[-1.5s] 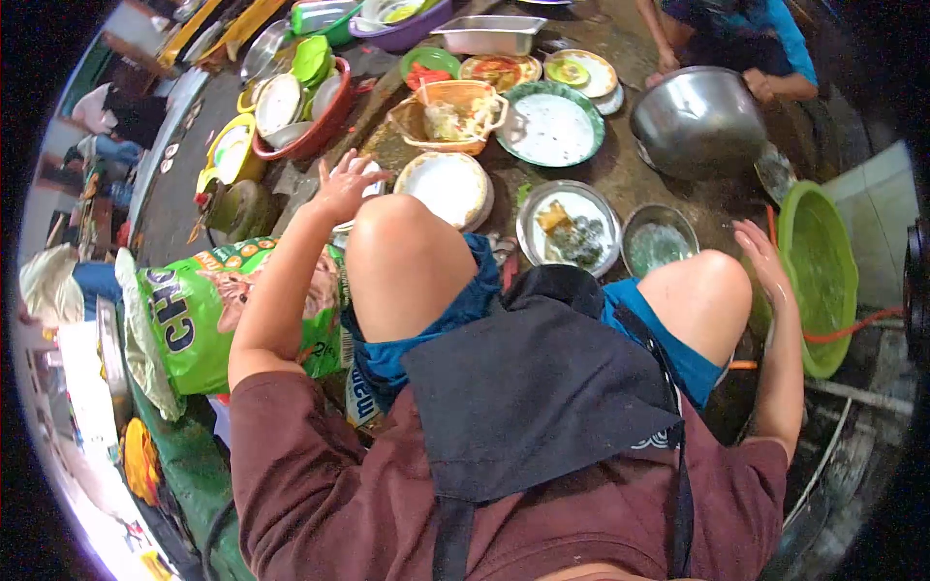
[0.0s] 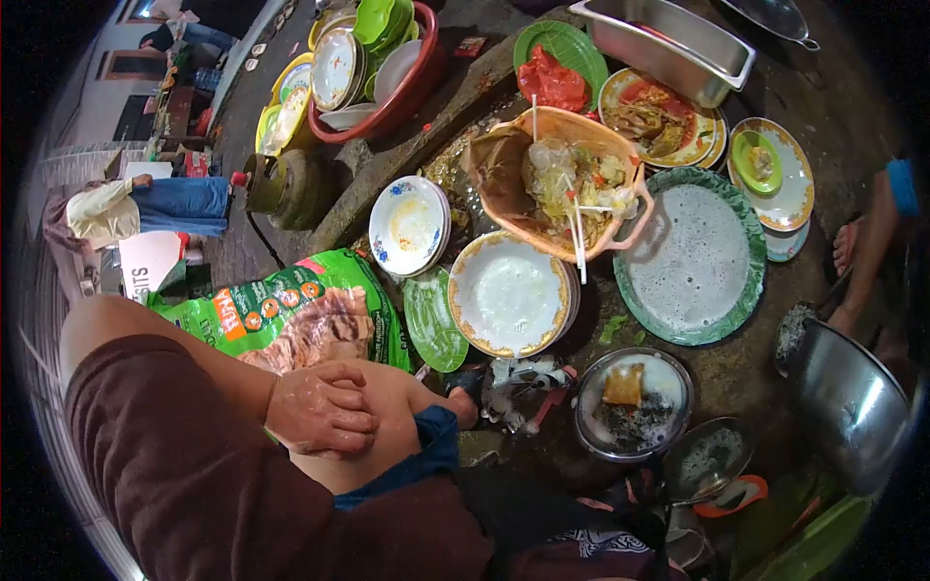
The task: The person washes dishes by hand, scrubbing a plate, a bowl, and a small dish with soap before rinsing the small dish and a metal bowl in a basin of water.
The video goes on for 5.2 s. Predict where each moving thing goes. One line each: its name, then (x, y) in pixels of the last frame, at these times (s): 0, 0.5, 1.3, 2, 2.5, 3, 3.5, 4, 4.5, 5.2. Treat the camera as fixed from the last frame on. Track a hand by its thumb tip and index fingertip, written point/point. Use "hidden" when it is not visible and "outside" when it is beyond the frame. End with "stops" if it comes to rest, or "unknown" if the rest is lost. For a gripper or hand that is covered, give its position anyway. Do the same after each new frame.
left hand: (352, 452)/(364, 440) (323, 484)/(318, 476) (262, 522)/(277, 497) (219, 483)/(232, 488) (103, 449)/(118, 429) (87, 399)/(91, 394) unknown

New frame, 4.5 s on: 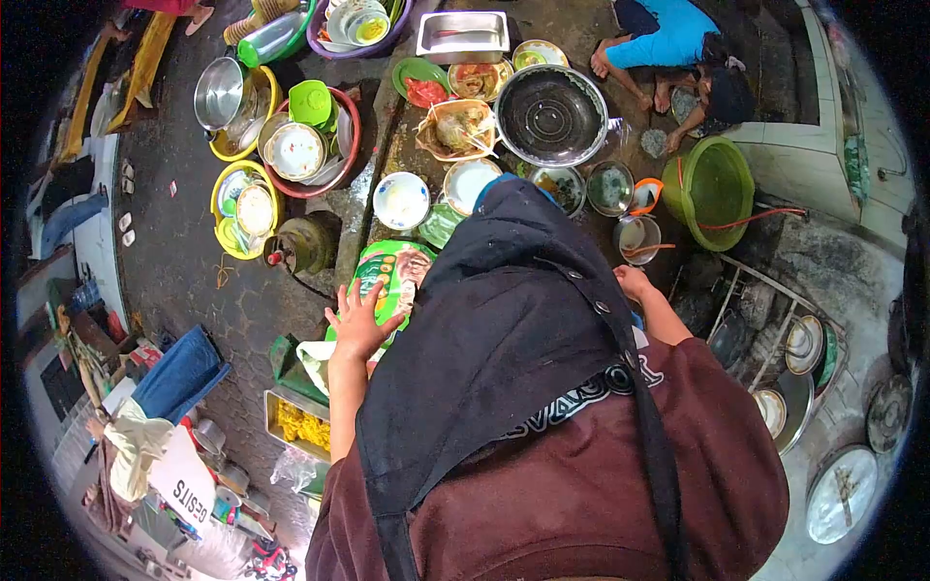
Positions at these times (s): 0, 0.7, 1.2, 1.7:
left hand: (402, 321)/(379, 285) (391, 324)/(375, 303) (379, 240)/(366, 217) (427, 161)/(416, 136)
right hand: (612, 283)/(614, 274) (612, 228)/(612, 219) (617, 221)/(616, 213) (636, 188)/(633, 184)

